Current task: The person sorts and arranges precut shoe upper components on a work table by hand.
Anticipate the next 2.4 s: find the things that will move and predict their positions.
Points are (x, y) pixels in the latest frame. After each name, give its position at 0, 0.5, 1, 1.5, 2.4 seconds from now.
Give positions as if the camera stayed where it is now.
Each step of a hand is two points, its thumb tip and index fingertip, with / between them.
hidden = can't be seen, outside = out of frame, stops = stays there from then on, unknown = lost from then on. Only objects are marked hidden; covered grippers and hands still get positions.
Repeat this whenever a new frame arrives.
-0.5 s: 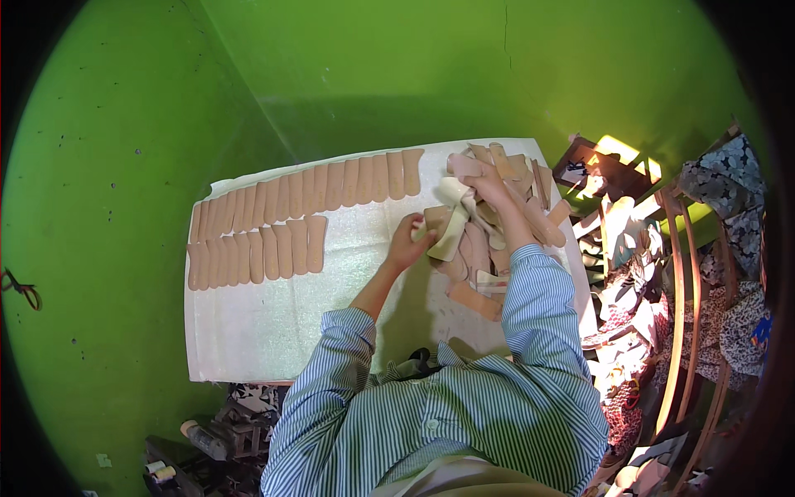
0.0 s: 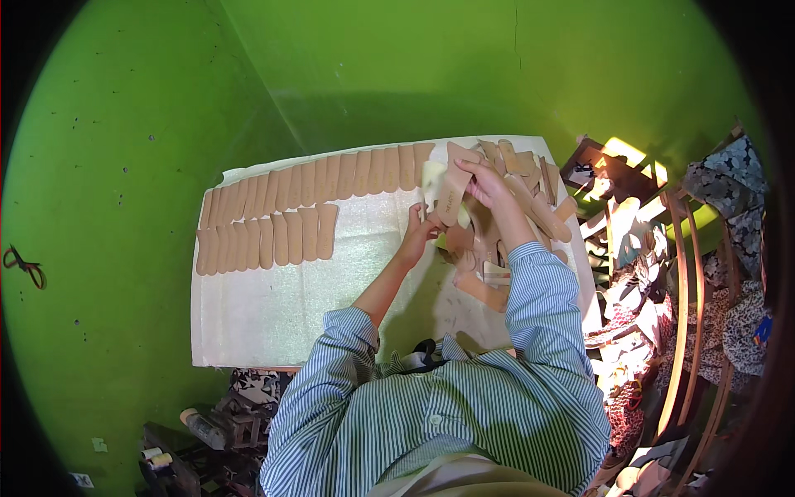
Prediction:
tan shoe upper strip: (455, 183) (445, 209) (382, 222) (352, 236) (344, 232)
tan shoe upper strip: (434, 189) (394, 223) (345, 239) (312, 259) (402, 189)
left hand: (433, 218)/(432, 205) (403, 247)/(410, 240) (359, 258)/(359, 250) (327, 277)/(326, 268) (387, 240)/(371, 222)
right hand: (457, 163)/(453, 157) (446, 181)/(442, 179) (382, 203)/(380, 197) (354, 221)/(360, 217) (410, 203)/(408, 201)

